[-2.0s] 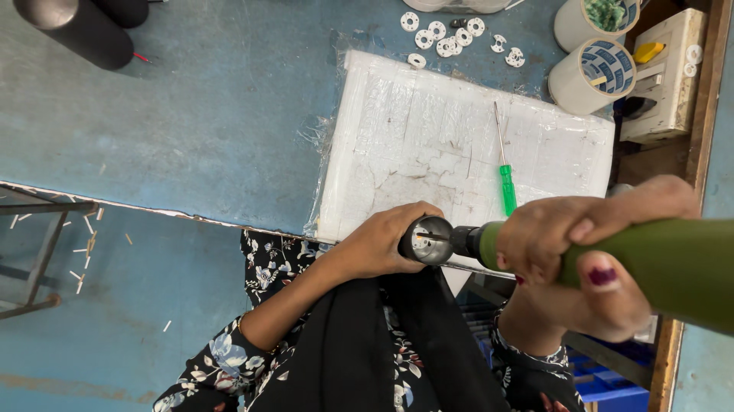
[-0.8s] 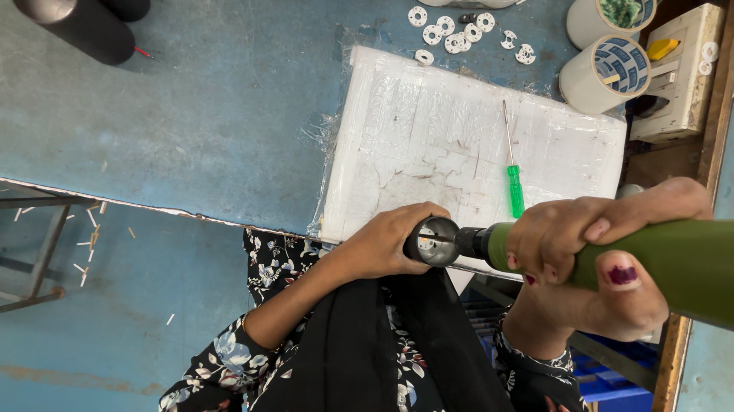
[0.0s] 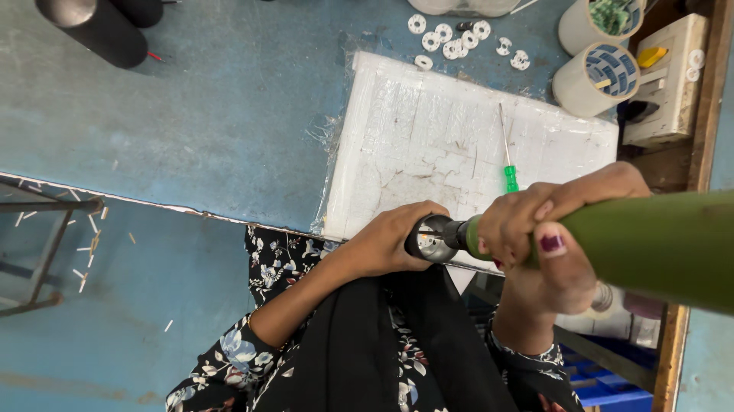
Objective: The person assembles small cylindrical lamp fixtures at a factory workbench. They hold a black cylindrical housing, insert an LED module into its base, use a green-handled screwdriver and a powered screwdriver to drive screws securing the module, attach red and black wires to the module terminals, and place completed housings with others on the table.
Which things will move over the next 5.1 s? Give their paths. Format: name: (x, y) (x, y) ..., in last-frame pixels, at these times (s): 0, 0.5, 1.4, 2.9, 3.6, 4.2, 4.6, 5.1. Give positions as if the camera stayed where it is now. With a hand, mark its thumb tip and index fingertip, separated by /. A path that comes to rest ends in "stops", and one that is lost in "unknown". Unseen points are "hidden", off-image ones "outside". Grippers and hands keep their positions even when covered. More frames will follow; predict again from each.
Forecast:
black cylindrical lamp housing: (430, 238) (427, 254) (155, 22) (131, 17) stops
black cylindrical lamp housing: hidden hidden outside (398, 162) (438, 193) (415, 201) (424, 198) (426, 192)
olive green powered screwdriver: (596, 240) (663, 269) hidden outside outside outside (690, 183) (590, 163)
LED module with red and black wires: hidden hidden hidden hidden (434, 196) (408, 203) (417, 200) (417, 196)
white plastic LED holder ring: hidden hidden hidden hidden (433, 200) (409, 206) (420, 204) (420, 199)
left hand: (432, 263)/(445, 220) (429, 284)/(447, 238) (194, 45)/outside (379, 127)/(384, 118) (413, 227)/(402, 138) (422, 229)/(422, 176) (431, 228)/(429, 173) (430, 220)/(429, 167)
right hand: (564, 224)/(556, 208) outside (560, 288)/(534, 268) outside/(462, 382) (434, 231)/(456, 171) outside outside outside/(609, 155)

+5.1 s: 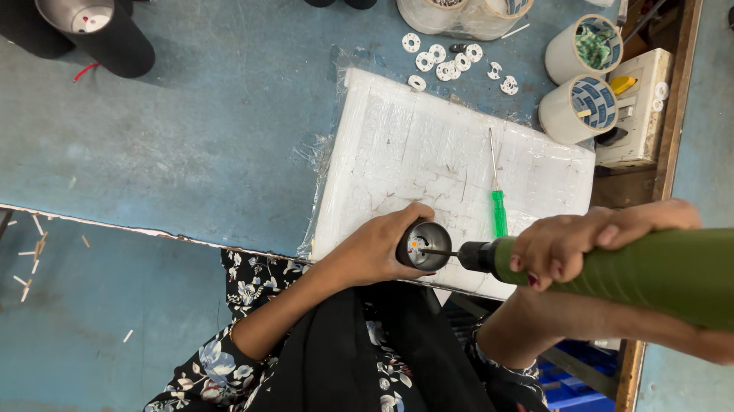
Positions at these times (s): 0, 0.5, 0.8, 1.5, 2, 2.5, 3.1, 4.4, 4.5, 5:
black cylindrical lamp housing: (424, 245) (425, 243) (424, 242) (424, 256) (423, 261) (412, 279) (415, 279) (421, 256) stops
olive green powered screwdriver: (602, 265) (596, 259) (577, 256) (566, 306) (577, 325) (627, 381) (679, 353) (603, 264) (602, 258) (588, 246)
LED module with red and black wires: (414, 245) (414, 242) (415, 241) (414, 255) (414, 260) (410, 279) (413, 280) (416, 254) stops
white plastic LED holder ring: (416, 248) (417, 246) (417, 245) (417, 258) (417, 263) (413, 283) (417, 283) (418, 257) stops
left hand: (429, 276)/(429, 222) (430, 271)/(429, 218) (425, 270)/(429, 217) (424, 283)/(428, 232) (424, 291)/(427, 240) (420, 322)/(431, 261) (409, 233)/(408, 227) (421, 287)/(442, 235) stops
right hand: outside/(612, 243) (688, 291)/(624, 232) (661, 289)/(600, 254) (586, 301)/(579, 276) (590, 309)/(570, 299) (723, 375)/(687, 345) outside (647, 277)/(622, 225) (643, 277)/(618, 225) (616, 261)/(597, 212)

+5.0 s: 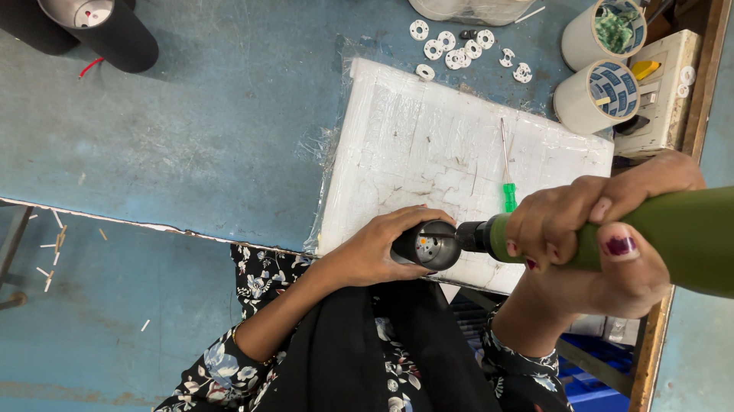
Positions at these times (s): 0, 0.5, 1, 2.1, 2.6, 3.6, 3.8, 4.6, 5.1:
black cylindrical lamp housing: (428, 244) (429, 240) (427, 248) (433, 266) (451, 284) stops
olive green powered screwdriver: (608, 238) (593, 210) (607, 238) outside outside outside outside outside outside
white plastic LED holder ring: (427, 245) (428, 241) (425, 249) hidden (436, 275) hidden hidden hidden hidden
left hand: (430, 275)/(449, 223) (429, 269)/(449, 215) (431, 277)/(448, 222) (441, 285)/(462, 249) (435, 231)/(434, 224) (453, 274)/(447, 273) (453, 272)/(445, 270) (446, 273)/(449, 270) (451, 271)/(455, 269)
right hand: (638, 255)/(617, 201) (627, 248)/(575, 201) (582, 216)/(579, 195) outside outside outside outside outside outside

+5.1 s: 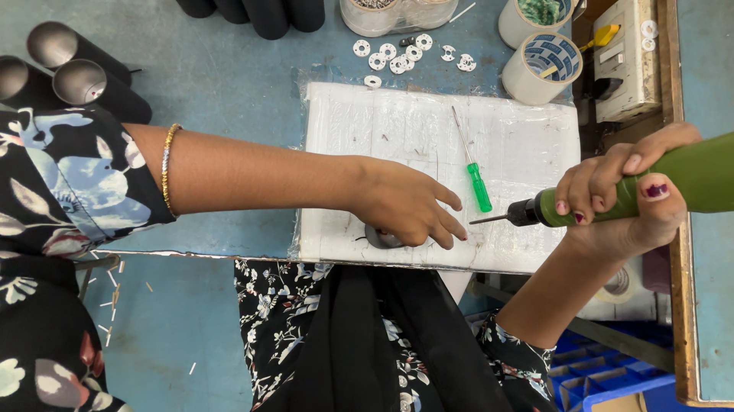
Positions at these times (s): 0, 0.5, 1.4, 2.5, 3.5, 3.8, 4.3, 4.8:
black cylindrical lamp housing: (384, 237) (384, 237) (384, 237) (384, 237) (371, 219) (372, 228) (346, 193) (341, 180)
olive green powered screwdriver: (628, 190) (624, 185) (618, 168) (699, 170) (599, 15) stops
white plastic LED holder ring: hidden hidden hidden (442, 46) (433, 59) stops
left hand: (393, 226)/(397, 224) (395, 224)/(396, 220) (402, 200)/(399, 199) (435, 43)/(437, 40) (374, 244)/(380, 191) (378, 253)/(384, 198) (349, 202)/(349, 172) (314, 165)/(356, 166)
right hand: (659, 185)/(636, 167) (651, 180)/(631, 163) (642, 171)/(627, 149) (623, 178)/(610, 167) (427, 221)/(430, 205) (431, 195)/(451, 167) (417, 204)/(422, 186) (348, 206)/(355, 186)

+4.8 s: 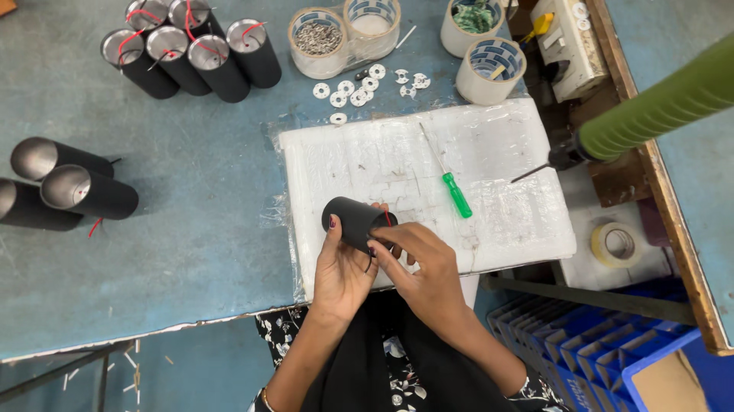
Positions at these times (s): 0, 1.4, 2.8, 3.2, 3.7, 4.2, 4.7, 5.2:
black cylindrical lamp housing: (358, 225) (391, 226) (405, 229) (409, 241) (398, 228) (402, 228) (416, 246) (426, 267)
LED module with red and black wires: hidden hidden hidden hidden hidden hidden (415, 240) (422, 256)
left hand: (331, 218)/(368, 208) (364, 230)/(368, 208) (411, 236)/(389, 201) (419, 257)/(394, 211) (408, 240)/(388, 201) (416, 239)/(392, 200) (446, 270)/(410, 221) (459, 292)/(424, 233)
right hand: (374, 252)/(376, 232) (419, 242)/(420, 229) (441, 233)/(440, 222) (441, 236)/(444, 233) (424, 239)/(423, 224) (428, 236)/(421, 226) (433, 253)/(426, 242) (427, 250)/(425, 238)

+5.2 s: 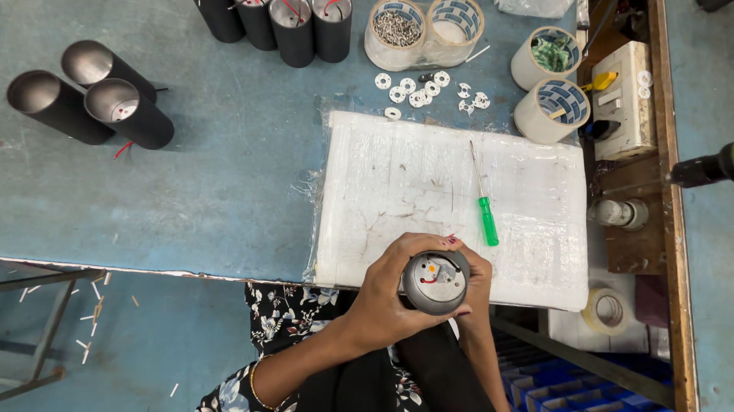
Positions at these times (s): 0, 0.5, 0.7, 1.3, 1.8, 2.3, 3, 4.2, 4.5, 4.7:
black cylindrical lamp housing: (435, 280) (430, 286) (413, 274) (406, 283) (382, 268) (395, 276) (409, 293) (368, 266) stops
LED module with red and black wires: (431, 269) (425, 276) (410, 266) (397, 272) (375, 262) hidden hidden (354, 235) stops
left hand: (461, 315)/(444, 245) (444, 314)/(438, 251) (427, 307)/(416, 242) (399, 310)/(399, 245) (387, 301)/(379, 237) (380, 294)/(379, 278) (393, 290)/(391, 271) (334, 238)/(337, 232) (336, 236)/(339, 235) (340, 240)/(343, 239)
right hand: (432, 263)/(432, 251) (427, 291)/(429, 289) (418, 280)/(416, 274) (422, 272)/(408, 255) (418, 279)/(411, 262) (406, 286)/(403, 274) (418, 291)/(415, 279) (397, 256)/(386, 248) (402, 258)/(391, 250) (404, 257)/(394, 243)

